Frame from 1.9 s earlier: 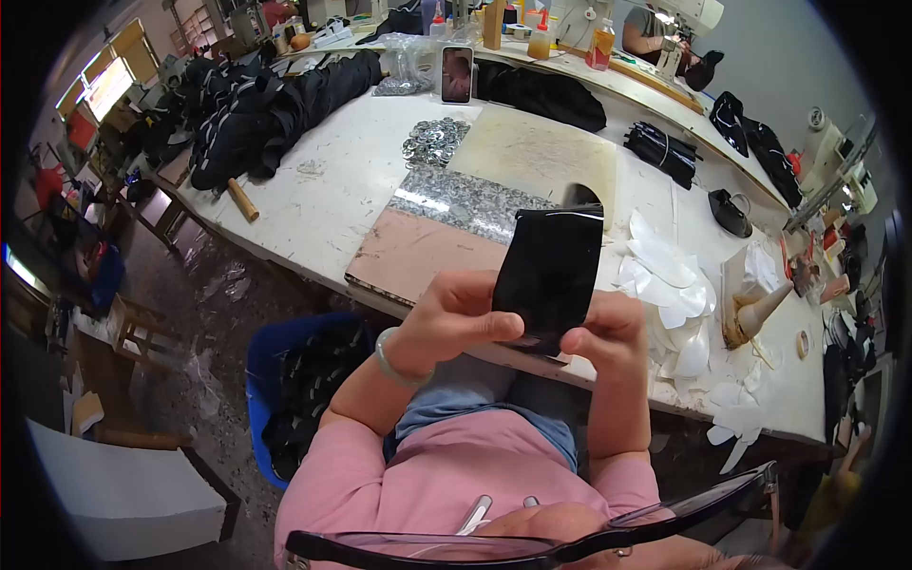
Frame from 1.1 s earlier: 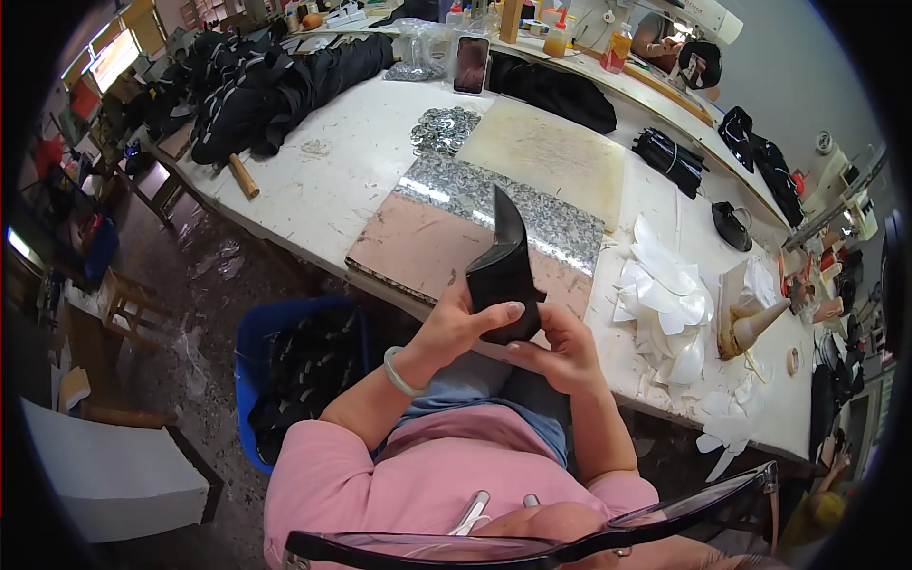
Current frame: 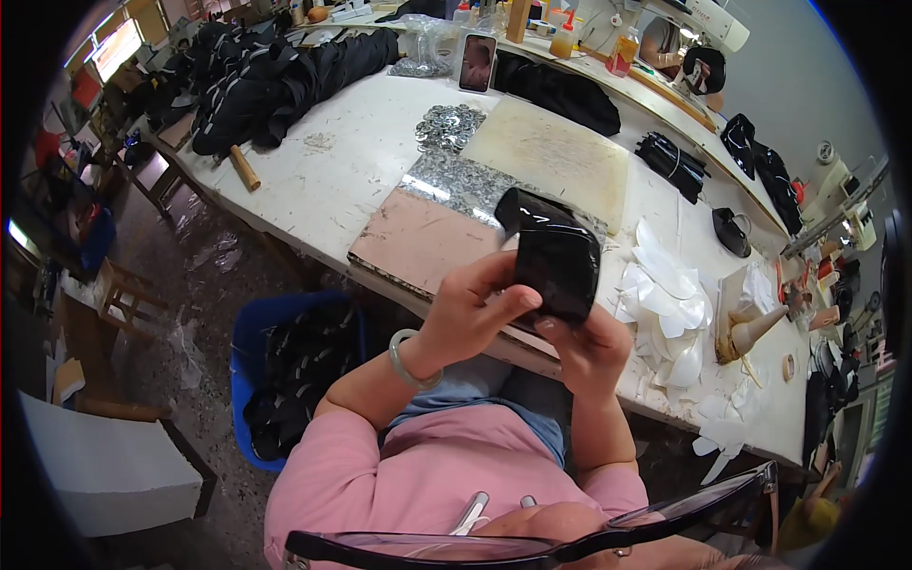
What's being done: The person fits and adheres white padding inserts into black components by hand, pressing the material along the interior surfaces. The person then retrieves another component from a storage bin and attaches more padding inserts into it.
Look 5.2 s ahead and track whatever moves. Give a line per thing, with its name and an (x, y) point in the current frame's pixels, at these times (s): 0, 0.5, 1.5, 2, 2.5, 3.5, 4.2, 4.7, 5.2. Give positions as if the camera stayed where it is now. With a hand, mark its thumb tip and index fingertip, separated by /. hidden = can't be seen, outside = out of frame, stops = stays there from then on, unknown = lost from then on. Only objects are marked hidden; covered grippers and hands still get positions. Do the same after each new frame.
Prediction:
glossy black shoe upper with white padding: (553, 259) (529, 279) (500, 179) stops
black fabric shoe lining: hidden hidden hidden (577, 100) (628, 98) (489, 209) (483, 204) stops
left hand: (536, 289)/(537, 273) (500, 177)/(507, 200) (447, 169)/(428, 143) (429, 164)/(416, 139) (458, 164)/(457, 145) (474, 220)/(468, 226) (483, 228)/(462, 228) (475, 245)/(455, 233) (477, 245)/(455, 234)
right hand: (536, 324)/(546, 300) (584, 285)/(588, 270) (589, 103)/(591, 98) (595, 98)/(596, 97) (622, 64)/(623, 66) (527, 208)/(525, 171) (521, 217)/(518, 170) (521, 227)/(517, 183) (520, 226)/(515, 180)

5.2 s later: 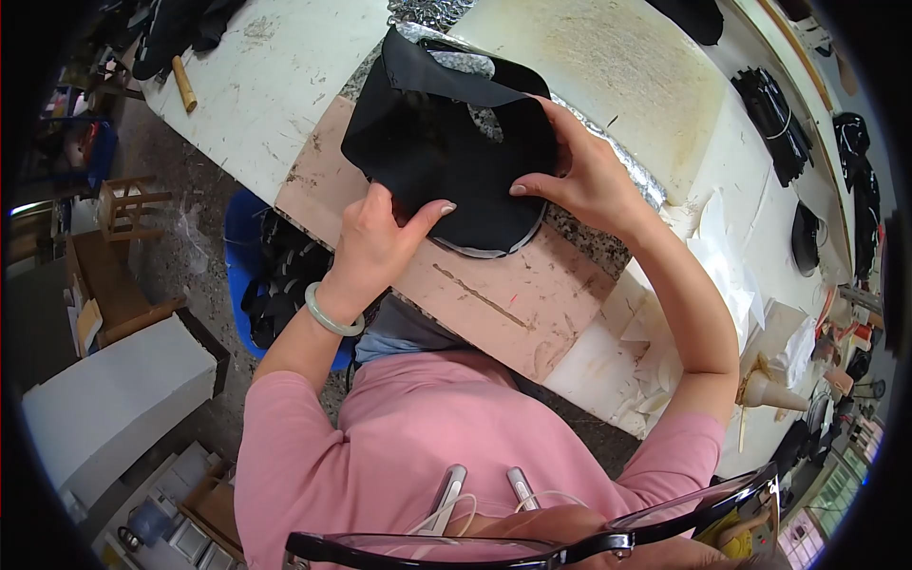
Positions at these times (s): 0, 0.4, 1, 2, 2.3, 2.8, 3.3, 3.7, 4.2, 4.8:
glossy black shoe upper with white padding: (516, 78) (516, 78) (516, 78) (516, 78) (516, 78) (516, 78) (469, 147) (446, 136) (442, 118) (437, 83)
black fabric shoe lining: (453, 151) (451, 152) (458, 156) (426, 149) (436, 157) (452, 166) (442, 230) (421, 188) (423, 158) (412, 110)
left hand: (442, 209)/(410, 185) (437, 209)/(410, 182) (442, 210)/(391, 199) (395, 184)/(355, 172) (398, 176)/(354, 146) (394, 167)/(333, 95) (401, 184)/(339, 104) (349, 135)/(344, 125) (357, 97)/(367, 75) (340, 73)/(370, 50)
right hand: (518, 187)/(528, 100) (516, 185)/(522, 98) (555, 170)/(556, 105) (445, 213)/(456, 152) (451, 284)/(465, 198) (470, 269)/(471, 226) (431, 140)/(407, 88) (418, 96)/(408, 76) (409, 60)/(414, 58) (402, 14)/(402, 8)

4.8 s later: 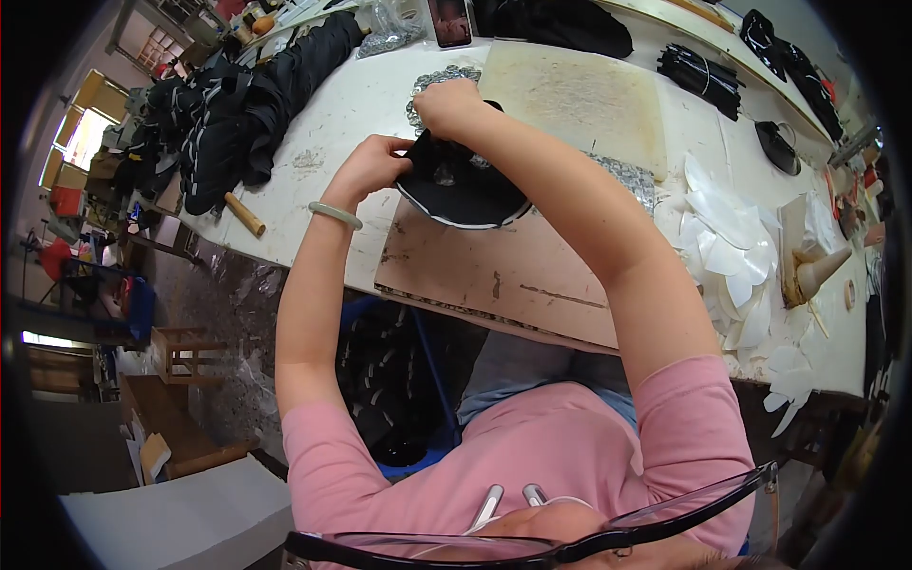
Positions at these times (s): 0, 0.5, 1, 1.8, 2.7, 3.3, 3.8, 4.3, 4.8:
glossy black shoe upper with white padding: (463, 174) (470, 165) (479, 169) (485, 122) (529, 260) (535, 247) (535, 283) (509, 243) (525, 246)
black fabric shoe lining: (463, 185) (467, 173) (476, 178) (473, 145) hidden hidden hidden hidden hidden
left hand: (407, 168)/(420, 150) (420, 144)/(415, 149) (420, 140)/(425, 132) (448, 61)/(443, 36) (533, 315)/(550, 281) (505, 309)/(543, 294) (503, 277)/(535, 264) (518, 298)/(515, 277) (529, 291)/(523, 271)
right hand: (435, 119)/(431, 116) (446, 125)/(442, 125) (454, 124)/(458, 103) (491, 32)/(472, 17) (589, 356)/(594, 303) (584, 354)/(571, 344) (602, 353)/(588, 332) (561, 334)/(572, 315) (538, 345)/(549, 331)

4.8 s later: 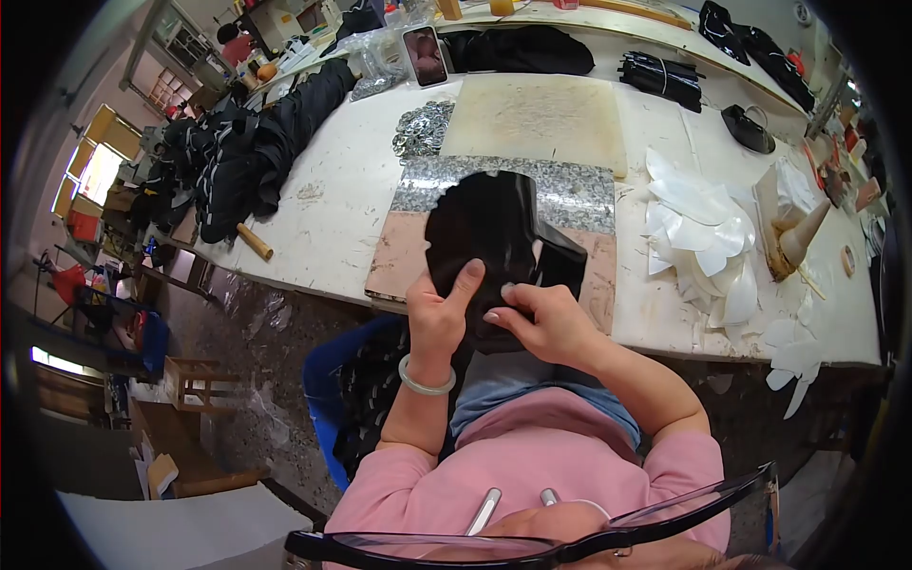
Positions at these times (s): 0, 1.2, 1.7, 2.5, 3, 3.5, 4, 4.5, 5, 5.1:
glossy black shoe upper with white padding: (492, 245) (472, 257) (471, 260) (494, 239) (516, 275) (532, 297) (540, 311) (536, 327) (516, 321) (524, 328)
black fabric shoe lining: hidden hidden hidden hidden hidden (559, 265) (547, 286) (545, 301) hidden hidden
left hand: (476, 264)/(473, 251) (462, 275)/(470, 254) (449, 289)/(461, 265) (518, 282)/(499, 281) (545, 237)/(531, 238) (525, 304)/(514, 296) (518, 338)/(511, 325) (519, 361)/(497, 345) (517, 371)/(494, 353) (518, 376)/(494, 358)
right hand: (494, 317)/(507, 307) (502, 301)/(509, 288) (511, 310)/(526, 279) (546, 320)/(549, 308) (566, 328)/(565, 317) (584, 311)/(593, 297) (559, 318)/(577, 312) (568, 333)/(586, 326) (546, 351)/(572, 332) (555, 359)/(583, 338)

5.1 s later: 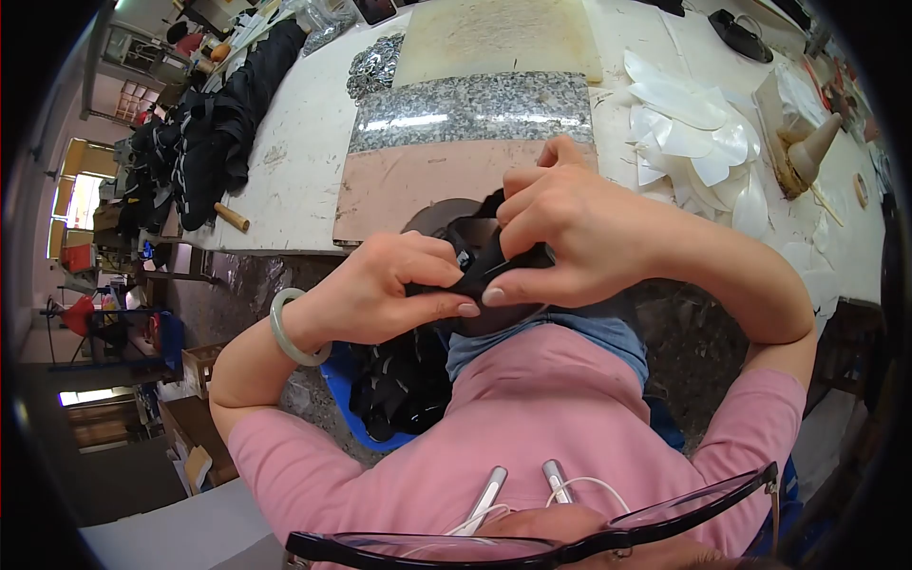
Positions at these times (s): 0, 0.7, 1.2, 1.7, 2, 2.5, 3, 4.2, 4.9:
glossy black shoe upper with white padding: (470, 259) (461, 258) (467, 240) (474, 254) (469, 250) (464, 247) (457, 246) (421, 285) (411, 300)
left hand: (470, 318)/(442, 299) (458, 350)/(460, 330) (448, 346)/(438, 328) (443, 339)/(447, 325) (444, 337)/(449, 327) (461, 340)/(450, 330) (457, 342)/(437, 333) (410, 330)/(414, 319) (402, 364)/(404, 344)
right hand: (513, 294)/(549, 266) (508, 321)/(533, 288) (536, 329)/(539, 307) (526, 322)/(538, 301) (506, 320)/(527, 301) (508, 318)/(523, 298) (484, 323)/(505, 305) (480, 335)/(488, 305) (459, 340)/(445, 305)

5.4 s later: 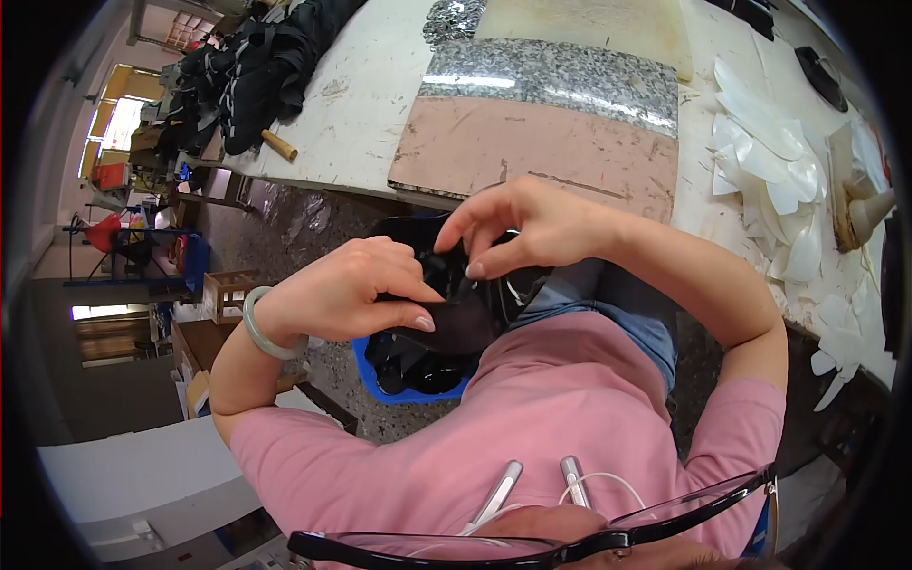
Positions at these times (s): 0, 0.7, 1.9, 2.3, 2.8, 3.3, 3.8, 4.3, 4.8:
glossy black shoe upper with white padding: (467, 296) (465, 320) (573, 168) (571, 162) (564, 137) (573, 149) (537, 156) (545, 133) (563, 138)
black fabric shoe lining: hidden hidden (590, 171) (595, 170) (620, 112) (594, 154) (551, 171) (550, 111) (546, 105)
left hand: (425, 330)/(431, 308) (439, 312)/(418, 287) (530, 89)/(532, 105) (510, 120)/(522, 98) (495, 107)/(499, 91) (500, 111)/(498, 96) (465, 91)/(460, 94) (493, 99)/(490, 96) (490, 103)/(507, 96)
right hand: (476, 275)/(450, 252) (491, 306)/(466, 248) (594, 124)/(595, 89) (564, 123)/(544, 96) (531, 105)/(530, 101) (520, 103)/(531, 108) (519, 91)/(527, 94) (536, 107)/(537, 101) (567, 121)/(546, 104)

